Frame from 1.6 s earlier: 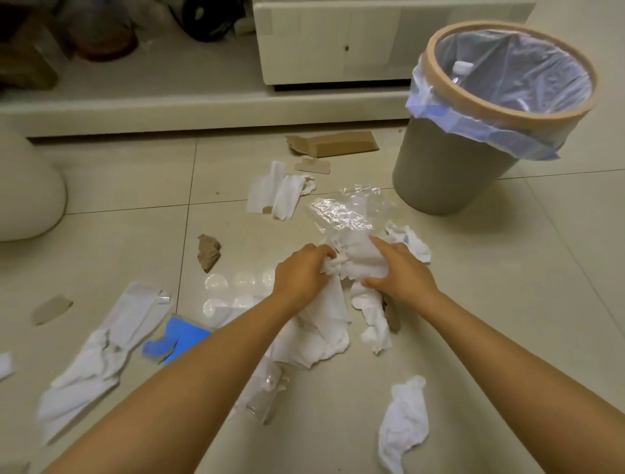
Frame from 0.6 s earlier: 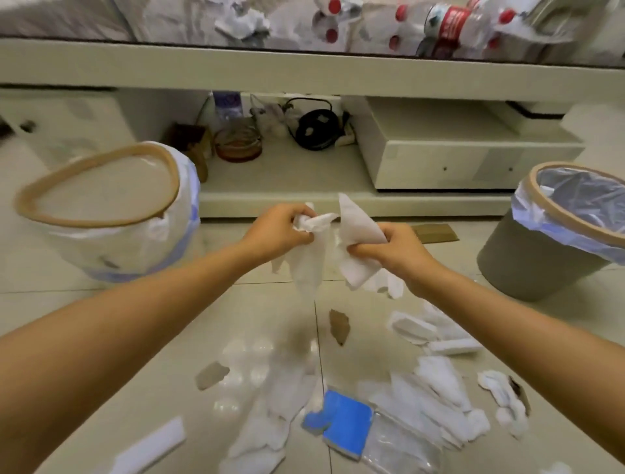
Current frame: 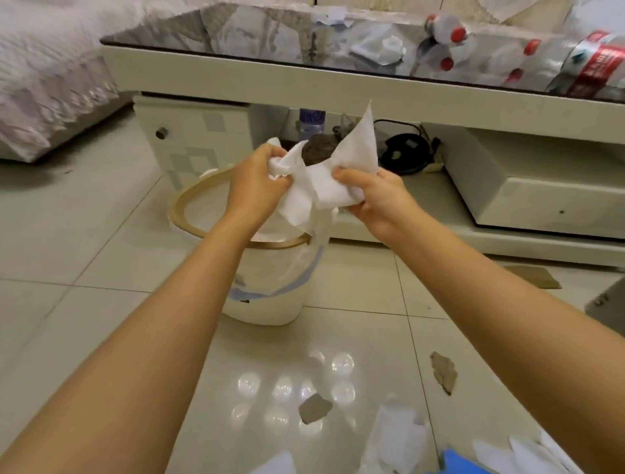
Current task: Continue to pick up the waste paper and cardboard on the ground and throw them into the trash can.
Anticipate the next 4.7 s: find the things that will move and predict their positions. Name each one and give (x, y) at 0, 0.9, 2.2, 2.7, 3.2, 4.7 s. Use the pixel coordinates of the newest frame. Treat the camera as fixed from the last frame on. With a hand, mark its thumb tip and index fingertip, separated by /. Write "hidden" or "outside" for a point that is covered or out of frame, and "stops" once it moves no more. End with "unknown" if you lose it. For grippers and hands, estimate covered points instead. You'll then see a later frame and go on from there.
pointed white tissue sheet: (350, 164) (382, 237) stops
small rectangular white paper: hidden hidden (212, 244) (212, 244) (212, 244) (359, 418)
long crumpled white tissue: (395, 440) (395, 440) (395, 440) (395, 440) hidden outside
left hand: (291, 172)/(290, 155) (294, 210)/(291, 234) (396, 309)/(386, 310) (281, 285)/(277, 272) (243, 260)/(227, 253) (366, 454)/(356, 394)
right hand: (334, 173)/(342, 163) (296, 194)/(307, 209) (399, 300)/(397, 293) (311, 311)/(309, 298) (274, 295)/(269, 286) (377, 460)/(374, 423)

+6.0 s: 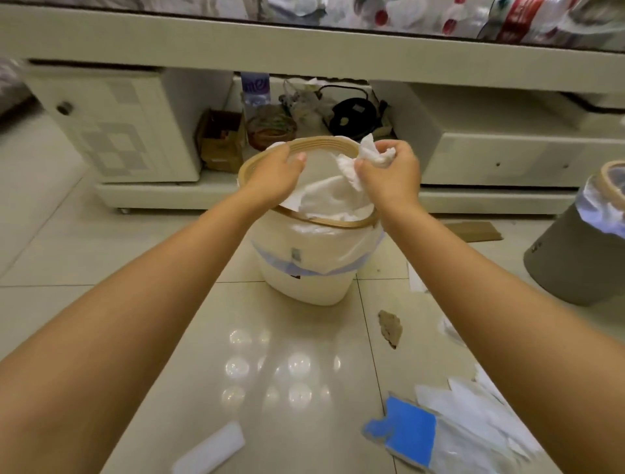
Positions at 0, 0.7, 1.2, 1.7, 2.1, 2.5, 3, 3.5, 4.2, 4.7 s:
long crumpled white tissue: (364, 163) (301, 216) hidden hidden hidden hidden hidden hidden hidden hidden
bunch of folded white tissues: outside outside outside (248, 462) (254, 456) (257, 449) (297, 416) (308, 398) (311, 404) (310, 410)
gray cardboard card with colorful label: outside outside outside outside outside outside (338, 458) (395, 407) outside outside
left hand: (303, 152)/(302, 147) (244, 394)/(250, 352) outside/(223, 473) (241, 431)/(252, 437) (247, 430)/(259, 433) (251, 422)/(262, 425) (293, 391)/(302, 395) (311, 377)/(313, 376) (315, 383)/(317, 380) (315, 389)/(317, 385)
right hand: (358, 157)/(371, 146) (274, 330)/(268, 326) (304, 423)/(298, 422) outside outside outside (342, 447)/(350, 407) (409, 397)/(409, 386) (360, 473)/(368, 457) outside/(359, 444)

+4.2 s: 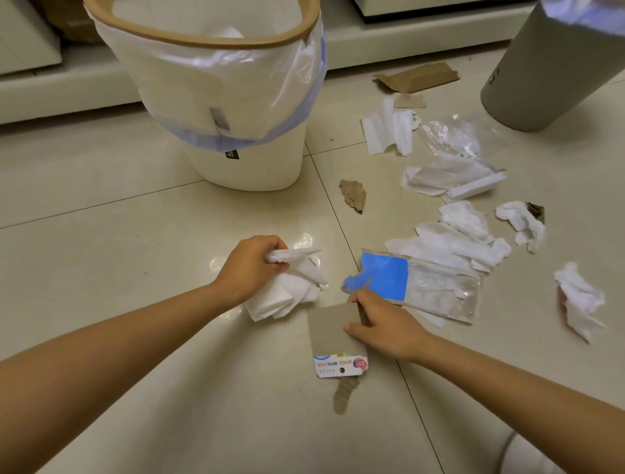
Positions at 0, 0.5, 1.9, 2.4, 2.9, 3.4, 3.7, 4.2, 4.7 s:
bunch of folded white tissues: (288, 284) (288, 290) (278, 210) (217, 94) outside (212, 15) hidden hidden hidden
gray cardboard card with colorful label: (337, 339) (332, 349) (356, 181) (343, 58) (344, 54) outside outside outside hidden
blue and clear plastic package: (412, 283) (412, 283) (348, 211) (355, 123) (373, 110) (347, 77) outside outside (218, 5)
torn corrugated cardboard scrap: (345, 394) (345, 394) (371, 220) (373, 76) (422, 8) outside outside outside hidden
left hand: (285, 262)/(287, 259) (286, 267)/(288, 264) (271, 194)/(264, 186) (201, 70)/(192, 54) outside outside outside outside outside
right hand: (345, 323)/(350, 310) (328, 374)/(341, 303) (360, 209)/(365, 140) (352, 91)/outside (358, 77)/outside (343, 16)/outside outside outside outside

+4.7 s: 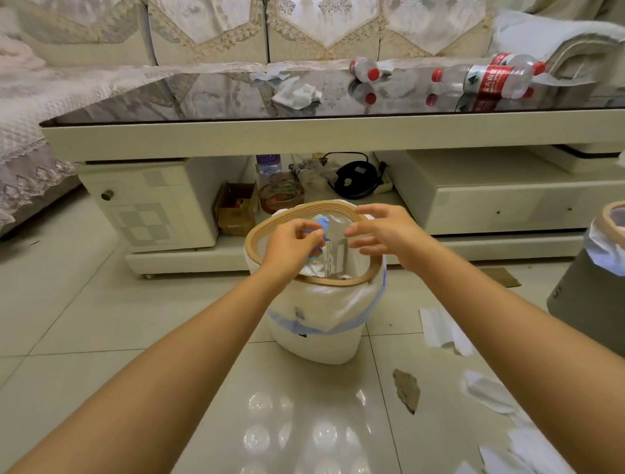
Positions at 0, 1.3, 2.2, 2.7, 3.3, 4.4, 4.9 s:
leaf-shaped brown cardboard scrap: (406, 390) (478, 377) (464, 357) (432, 232) hidden (295, 254) hidden
large creased white tissue: hidden outside (518, 413) (462, 296) (347, 216) (328, 241) (328, 241)
pleated white tissue: (444, 330) (444, 330) (444, 330) (444, 330) (444, 330) (444, 330) (461, 322)
left hand: (318, 230)/(321, 227) (478, 394)/(485, 366) (458, 362)/(464, 363) (436, 246)/(445, 242) (304, 229)/(309, 223) (446, 244)/(443, 243) (481, 340)/(446, 310)
right hand: (351, 230)/(354, 211) outside/(506, 427) (529, 390)/(529, 389) (493, 281)/(484, 273) (362, 191)/(363, 191) (433, 261)/(433, 264) (582, 377)/(580, 369)

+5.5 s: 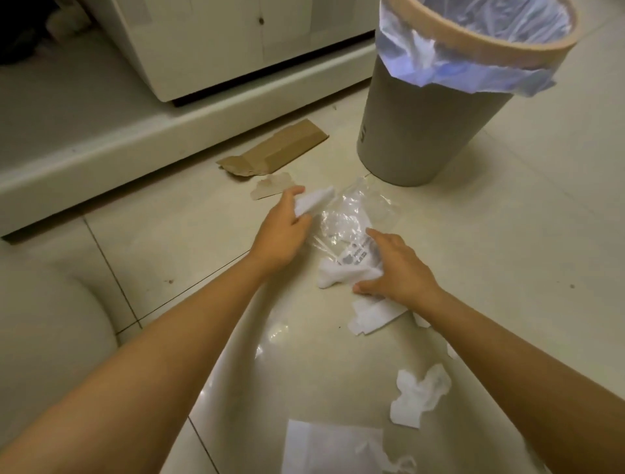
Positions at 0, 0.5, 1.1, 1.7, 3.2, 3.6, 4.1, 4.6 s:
pleated white tissue: (311, 201) (317, 207) (185, 189) (161, 254) (167, 268) (179, 278) (167, 299) hidden
clear plastic bag: (352, 220) (353, 223) (246, 188) (223, 233) (219, 253) (238, 279) (217, 319) hidden
long brown cardboard strip: (274, 150) (274, 150) (274, 150) (274, 150) (274, 150) (274, 181) (232, 208) (239, 186)
white printed card with tissue: (350, 266) (358, 270) (328, 242) (259, 259) (264, 219) (277, 224) (281, 224) (89, 83)
left hand: (309, 211)/(303, 187) (313, 216)/(305, 206) (197, 204)/(199, 196) (194, 270)/(200, 266) (196, 277)/(201, 265) (207, 287)/(205, 276) (182, 316)/(179, 290) unknown
right hand: (353, 288)/(367, 228) (356, 292)/(388, 234) (333, 245)/(332, 235) (268, 268)/(251, 251) (252, 215)/(259, 215) (293, 221)/(289, 219) (298, 210)/(286, 219) (141, 81)/(112, 54)

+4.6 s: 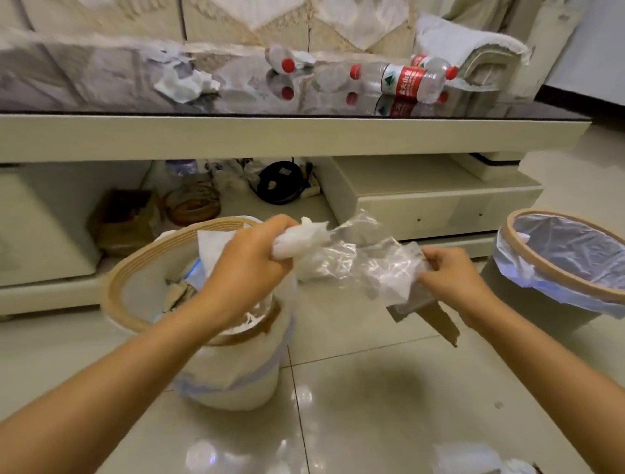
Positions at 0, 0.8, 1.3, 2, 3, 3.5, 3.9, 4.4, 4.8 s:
pleated white tissue: (300, 239) (230, 305) hidden hidden hidden hidden hidden hidden hidden
clear plastic bag: (352, 252) (218, 279) (178, 298) hidden hidden hidden hidden hidden hidden
long brown cardboard strip: (436, 319) (273, 220) (192, 284) (227, 292) hidden hidden hidden hidden hidden
white printed card with tissue: (405, 279) (255, 174) (199, 218) (249, 313) hidden hidden hidden hidden hidden
folded white tissue strip: (467, 457) (467, 457) (467, 457) (467, 457) (467, 457) (467, 457) (491, 466) hidden hidden
left hand: (291, 253)/(305, 241) (223, 311)/(210, 308) (118, 192)/(171, 211) (230, 315)/(230, 300) outside outside/(450, 461) outside/(495, 463) outside outside
right hand: (401, 270)/(400, 263) (252, 157)/(249, 148) (198, 214)/(202, 208) (266, 305)/(261, 299) outside outside outside outside/(530, 469) outside

